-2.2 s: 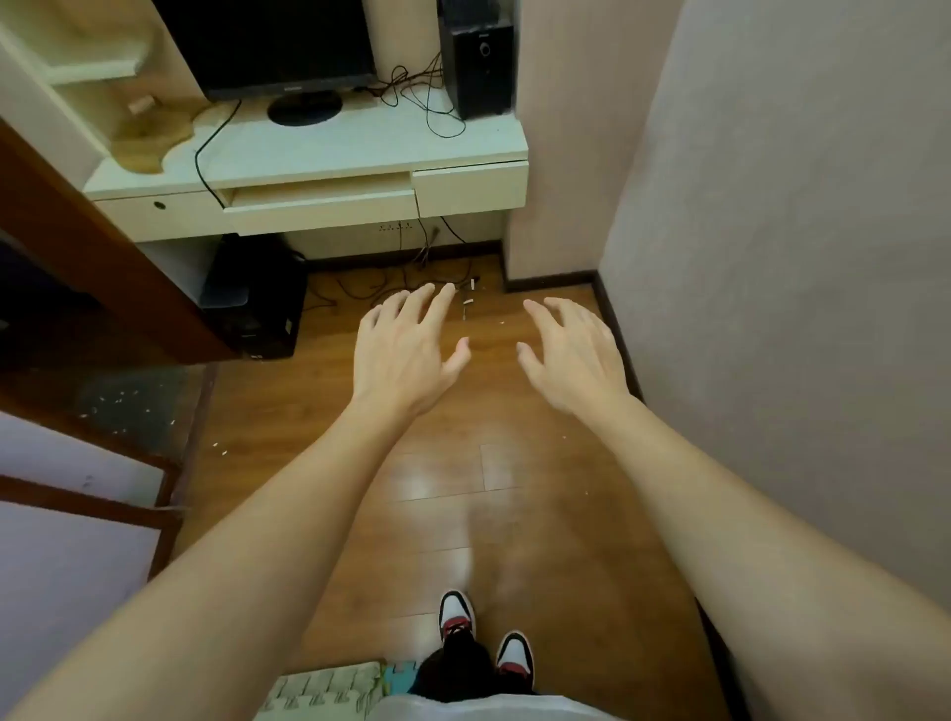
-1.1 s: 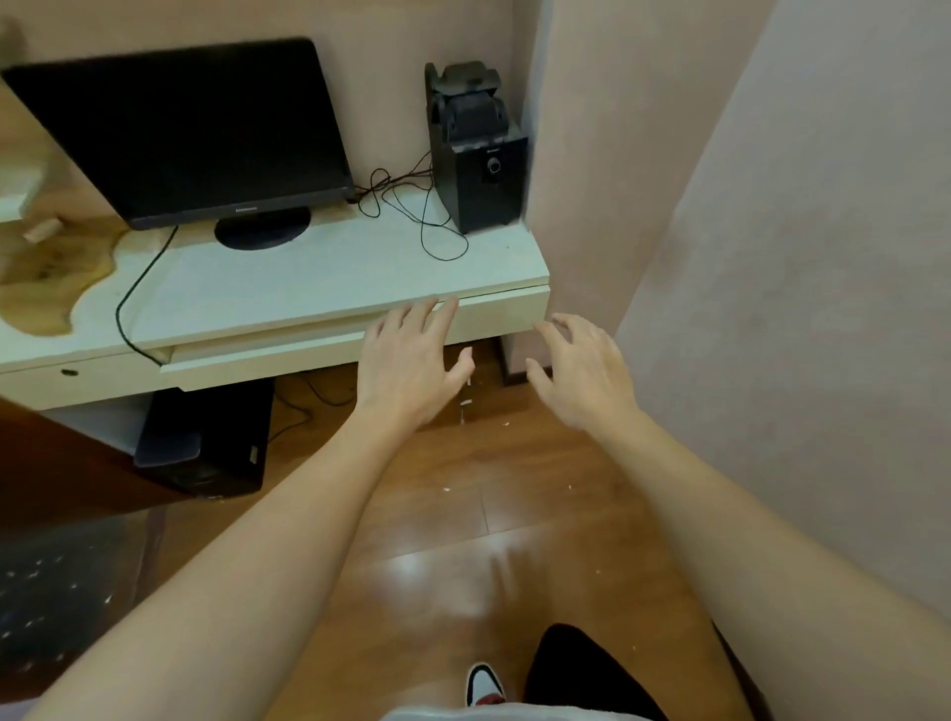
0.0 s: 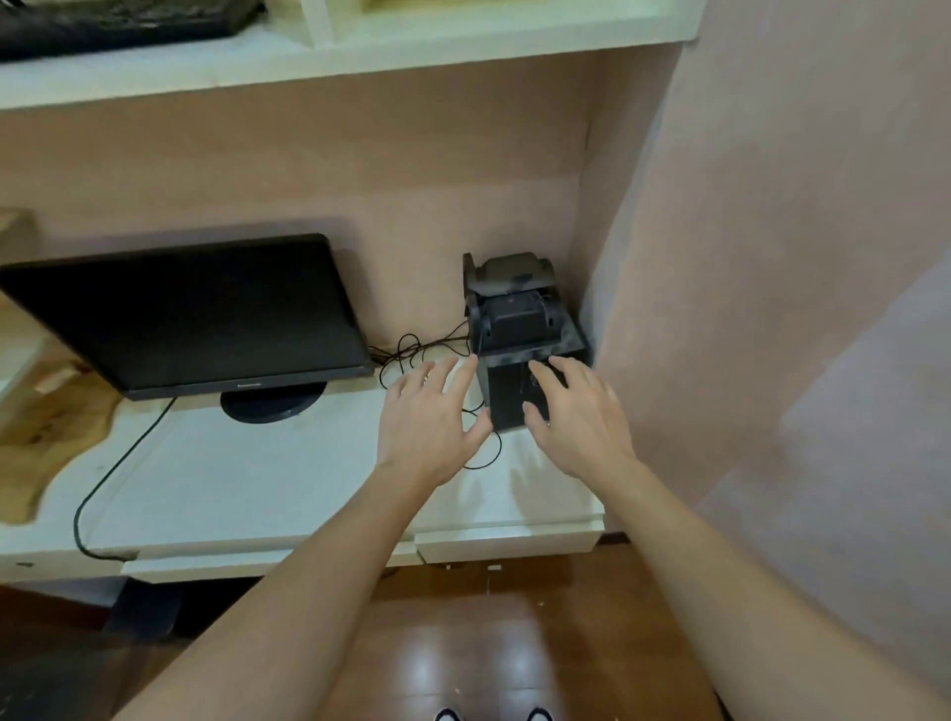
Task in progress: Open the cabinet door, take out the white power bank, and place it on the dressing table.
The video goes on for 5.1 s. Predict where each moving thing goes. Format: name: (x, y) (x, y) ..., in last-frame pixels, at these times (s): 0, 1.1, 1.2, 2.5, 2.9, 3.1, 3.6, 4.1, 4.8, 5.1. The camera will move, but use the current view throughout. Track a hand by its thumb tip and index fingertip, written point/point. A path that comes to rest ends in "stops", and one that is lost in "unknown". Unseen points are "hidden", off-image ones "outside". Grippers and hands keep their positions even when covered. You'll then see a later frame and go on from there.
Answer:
left hand: (484, 405)/(465, 359) outside unknown
right hand: (532, 405)/(540, 364) outside unknown

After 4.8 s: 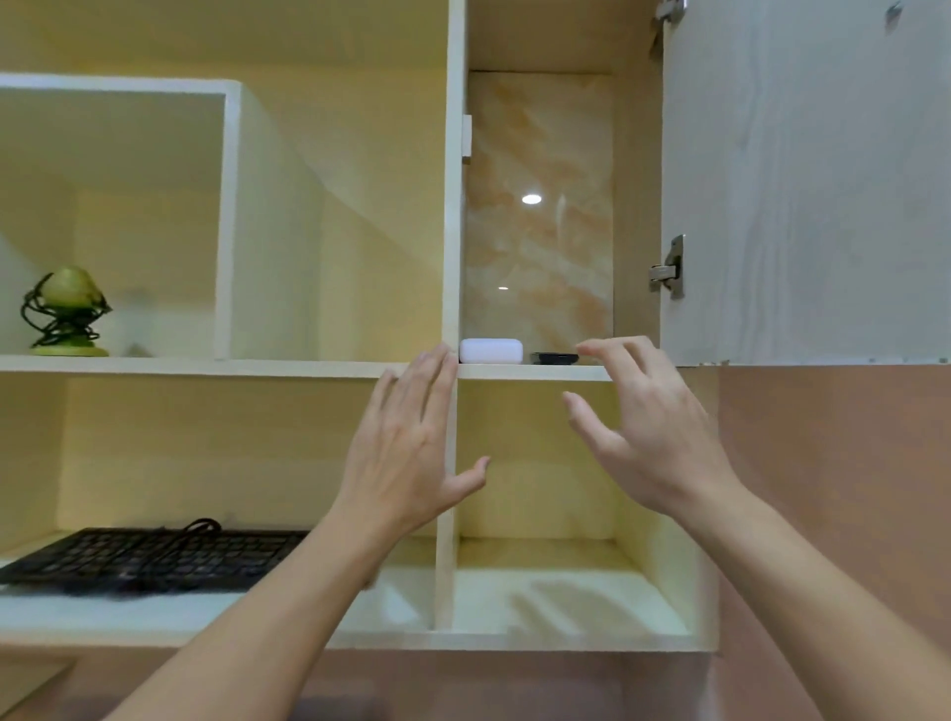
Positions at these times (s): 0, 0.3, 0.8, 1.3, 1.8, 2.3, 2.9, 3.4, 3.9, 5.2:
white power bank: (490, 351) (490, 351) (489, 351) (506, 347) (507, 414) outside outside outside hidden hidden
left hand: (483, 460)/(444, 362) (473, 439)/(446, 331) (468, 436)/(442, 333) (472, 445)/(442, 331) (482, 445)/(483, 413) outside outside outside unknown
right hand: (568, 397)/(577, 353) (489, 375)/(498, 329) (456, 392)/(496, 367) (482, 371)/(494, 343) (506, 443)/(510, 405) outside outside outside unknown

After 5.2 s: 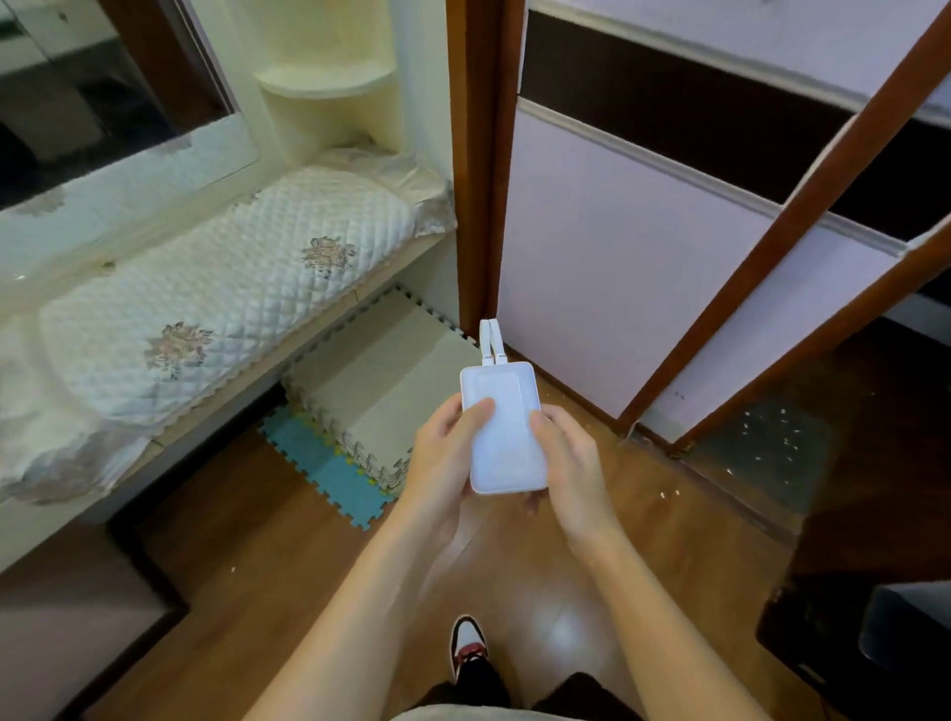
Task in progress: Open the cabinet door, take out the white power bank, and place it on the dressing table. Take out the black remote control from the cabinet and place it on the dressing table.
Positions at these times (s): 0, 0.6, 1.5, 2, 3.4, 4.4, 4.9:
white power bank: (502, 427) (426, 265) (389, 167) (366, 183) (359, 178) (359, 178) hidden
left hand: (486, 408)/(502, 404) (413, 254)/(421, 254) (380, 162)/(387, 163) (358, 176)/(364, 182) (374, 177)/(357, 171) (289, 253)/(253, 263) (330, 413)/(295, 452)
right hand: (529, 422)/(510, 426) (440, 250)/(430, 267) (399, 154)/(393, 167) (374, 175)/(371, 187) (397, 172)/(397, 161) (295, 244)/(273, 236) (314, 402)/(270, 416)

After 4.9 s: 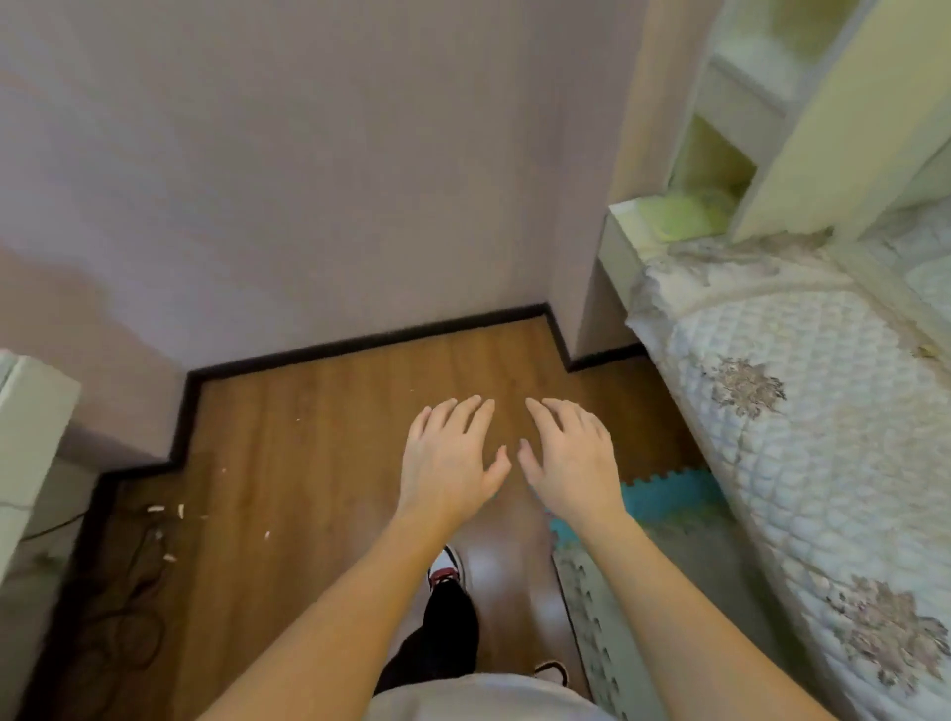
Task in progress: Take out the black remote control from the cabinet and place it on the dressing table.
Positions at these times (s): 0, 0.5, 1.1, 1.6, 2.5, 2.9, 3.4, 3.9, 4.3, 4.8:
left hand: (497, 451)/(485, 411) (254, 446)/(234, 418) (63, 397)/(40, 384) outside outside outside outside unknown
right hand: (524, 445)/(533, 406) (276, 428)/(273, 395) (79, 383)/(71, 360) outside outside outside outside unknown

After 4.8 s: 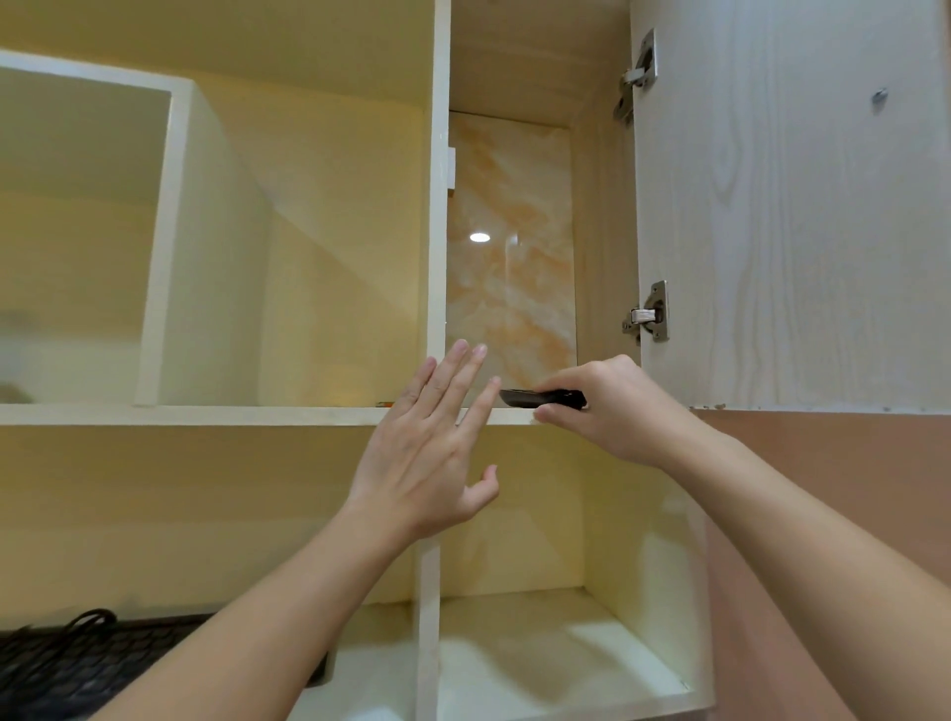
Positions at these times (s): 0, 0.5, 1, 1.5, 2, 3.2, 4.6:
black remote control: (542, 398) (552, 398) (626, 647) outside outside hidden hidden
left hand: (493, 463)/(486, 377) (524, 466)/(530, 438) (602, 607)/(630, 619) outside outside unknown
right hand: (535, 408)/(532, 401) (599, 417)/(589, 395) outside/(693, 712) outside outside unknown

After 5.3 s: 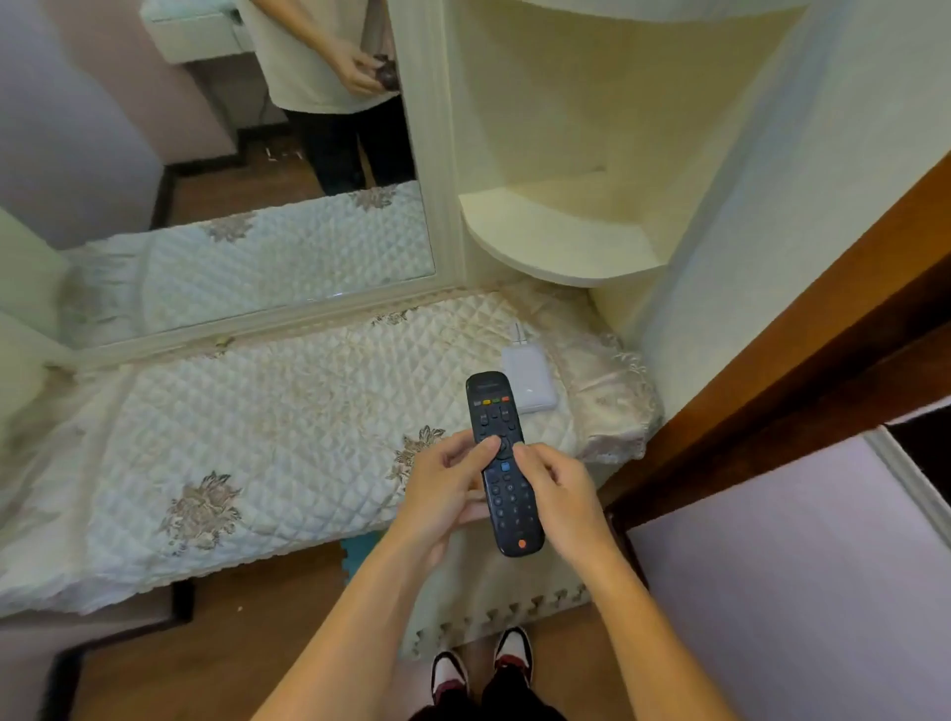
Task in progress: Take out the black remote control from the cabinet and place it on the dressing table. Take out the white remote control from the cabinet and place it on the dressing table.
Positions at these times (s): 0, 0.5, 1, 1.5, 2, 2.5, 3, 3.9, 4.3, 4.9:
black remote control: (505, 464) (469, 416) (463, 381) (459, 383) (459, 383) (459, 383) (459, 383) hidden hidden hidden
left hand: (496, 441)/(509, 439) (462, 401)/(470, 401) (457, 369)/(456, 375) (445, 368)/(424, 365) (433, 442)/(420, 400) (359, 480)/(340, 440) (184, 626)/(125, 604) unknown
right hand: (515, 447)/(500, 472) (475, 411)/(470, 420) (470, 380)/(473, 383) (472, 377)/(479, 369) (463, 444)/(468, 403) (391, 473)/(392, 431) (208, 600)/(184, 558) outside unknown

